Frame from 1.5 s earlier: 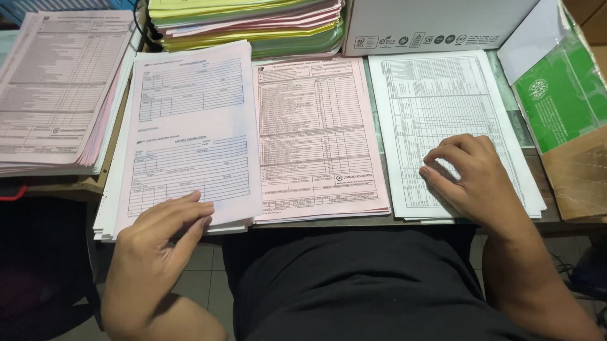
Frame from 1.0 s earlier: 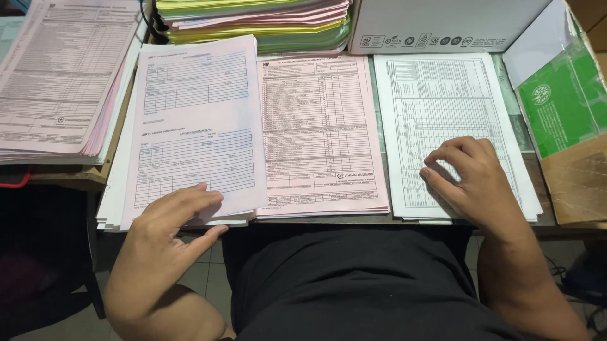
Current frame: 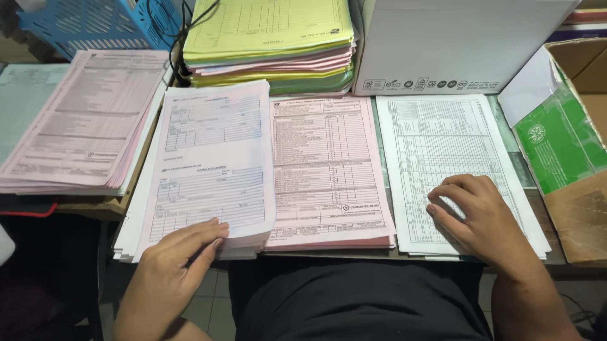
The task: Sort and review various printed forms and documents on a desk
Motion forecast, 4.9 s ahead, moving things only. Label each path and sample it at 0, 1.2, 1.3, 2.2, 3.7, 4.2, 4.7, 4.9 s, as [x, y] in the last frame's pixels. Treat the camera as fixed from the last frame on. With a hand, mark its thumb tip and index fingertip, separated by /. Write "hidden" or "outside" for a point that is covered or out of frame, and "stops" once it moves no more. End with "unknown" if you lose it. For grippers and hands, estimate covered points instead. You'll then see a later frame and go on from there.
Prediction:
pink form with two blue-tinted tables: [212, 167] [347, 163] [348, 166] [325, 164] [332, 161] [328, 165] [335, 163] [335, 163]
left hand: [218, 248]/[228, 229] [342, 241]/[352, 230] [339, 244]/[352, 237] [340, 239]/[354, 231] [322, 240]/[333, 234] [318, 242]/[316, 247] [302, 273]/[303, 248] [226, 251]/[222, 223]
right hand: [431, 210]/[430, 199] [432, 209]/[431, 199] [433, 208]/[431, 198] [432, 209]/[432, 198] [437, 219]/[435, 201] [435, 218]/[434, 203] [441, 215]/[436, 200] [409, 237]/[402, 224]

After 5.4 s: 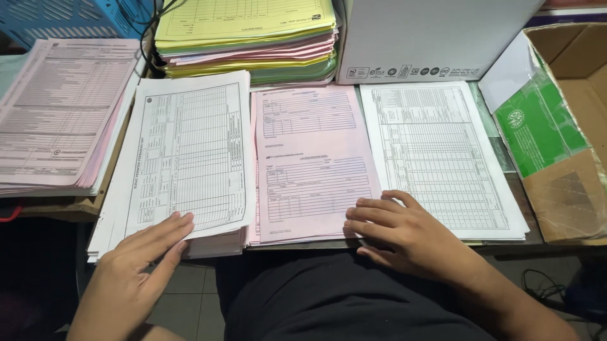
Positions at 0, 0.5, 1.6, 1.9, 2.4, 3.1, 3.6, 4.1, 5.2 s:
white form with landscape table: [187, 156] [189, 160] [387, 163] [419, 155] [433, 158] stops
pink checklist form: hidden [187, 159] [187, 159] [187, 159] [187, 159] [187, 159] [187, 159] [186, 161] [309, 151]
left hand: [184, 251]/[195, 223] [177, 246]/[189, 230] [389, 261]/[390, 244] [341, 243]/[334, 215] [332, 237]/[318, 223] [334, 234]/[319, 221] [274, 256]/[278, 241] [205, 249]/[213, 233] [342, 226]/[357, 215]
right hand: [359, 244]/[346, 227] [364, 251]/[352, 223] [392, 238]/[388, 221] [457, 211]/[450, 204] [492, 220]/[477, 205] [465, 242]/[469, 208] [414, 201]/[419, 166] [412, 201]/[412, 174] [414, 201]/[413, 176]

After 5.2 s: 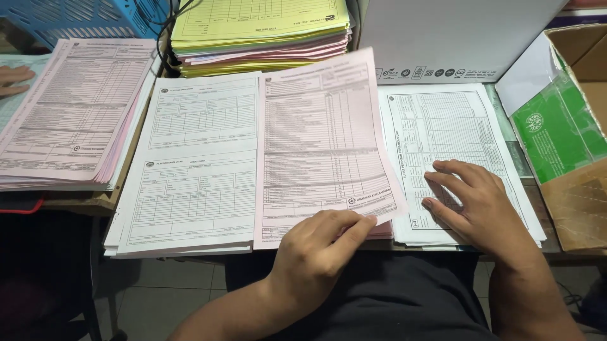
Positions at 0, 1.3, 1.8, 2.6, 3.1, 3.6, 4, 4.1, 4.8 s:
white form with two tables and round logos: [195, 159] [195, 159] [195, 159] [199, 157] [199, 157] [203, 157] [208, 146] [255, 138] [422, 164]
left hand: [355, 227]/[370, 216] [369, 249]/[355, 215] [215, 258]/[216, 226] [199, 233]/[196, 228] [191, 217]/[197, 204] [200, 225]/[202, 213] [214, 223]/[217, 201] [277, 235]/[286, 223] [353, 228]/[362, 222]
right hand: [428, 204]/[427, 178] [428, 203]/[427, 181] [440, 204]/[451, 214] [445, 206]/[448, 210] [437, 217]/[435, 214] [433, 219]/[429, 213] [425, 221]/[411, 198] [407, 230]/[411, 174] [516, 222]/[493, 198]

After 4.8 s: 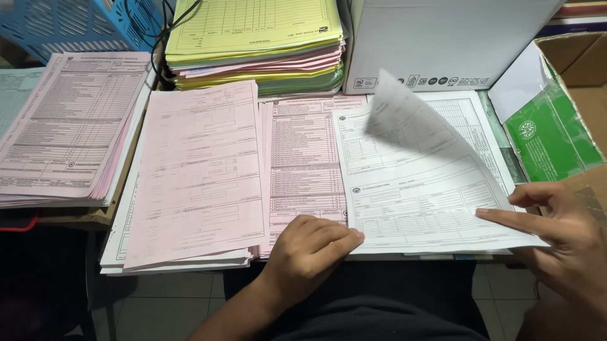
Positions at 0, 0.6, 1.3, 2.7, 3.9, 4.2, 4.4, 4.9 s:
white form with two tables and round logos: [417, 175] [433, 166] [432, 163] [437, 156] stops
left hand: [350, 242]/[358, 237] [361, 249]/[361, 234] [357, 245]/[359, 225] [357, 241]/[360, 220] [369, 216]/[352, 218] [366, 218]/[351, 220] [363, 218]/[348, 220] [354, 223]/[346, 221]
right hand: [512, 231]/[488, 208] [502, 236]/[481, 223] [505, 235]/[478, 221] [498, 233]/[475, 222] [462, 185]/[457, 170] [462, 185]/[457, 171] [462, 182]/[458, 170] [464, 180]/[464, 171]

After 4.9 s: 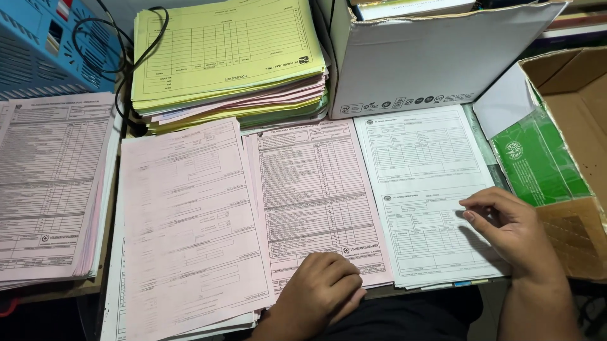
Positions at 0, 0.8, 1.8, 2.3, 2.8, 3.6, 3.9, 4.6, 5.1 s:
left hand: [365, 288]/[356, 286] [367, 296]/[358, 292] [369, 293]/[346, 288] [368, 293]/[345, 289] [365, 292]/[346, 289] [365, 297]/[347, 292] [366, 300]/[349, 293] [364, 304]/[349, 297] [362, 304]/[350, 298]
right hand: [464, 216]/[464, 206] [467, 215]/[466, 207] [465, 217]/[464, 208] [465, 216]/[463, 208] [465, 216]/[462, 208] [459, 216]/[457, 207] [457, 219]/[456, 210] stops

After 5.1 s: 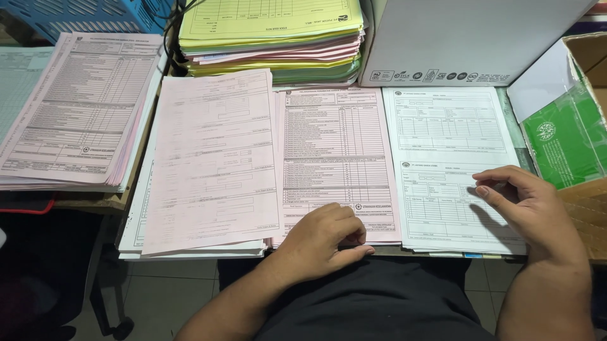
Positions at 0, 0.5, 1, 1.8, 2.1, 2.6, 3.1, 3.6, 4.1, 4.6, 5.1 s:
pink form with faint print: [213, 157] [213, 157] [213, 157] [222, 155] [223, 156] [242, 156] [338, 149] [340, 161] stops
left hand: [370, 249]/[359, 243] [368, 252]/[358, 244] [373, 245]/[353, 247] [238, 251]/[238, 225] [222, 242]/[228, 229] [267, 225]/[264, 212] [358, 228]/[372, 226] [361, 242]/[364, 235] [361, 248]/[361, 236] [355, 274]/[362, 245] [217, 260]/[224, 230]
right hand: [476, 191]/[474, 180] [476, 190]/[475, 180] [477, 200]/[474, 182] [477, 201]/[474, 184] [476, 202]/[472, 184] stops

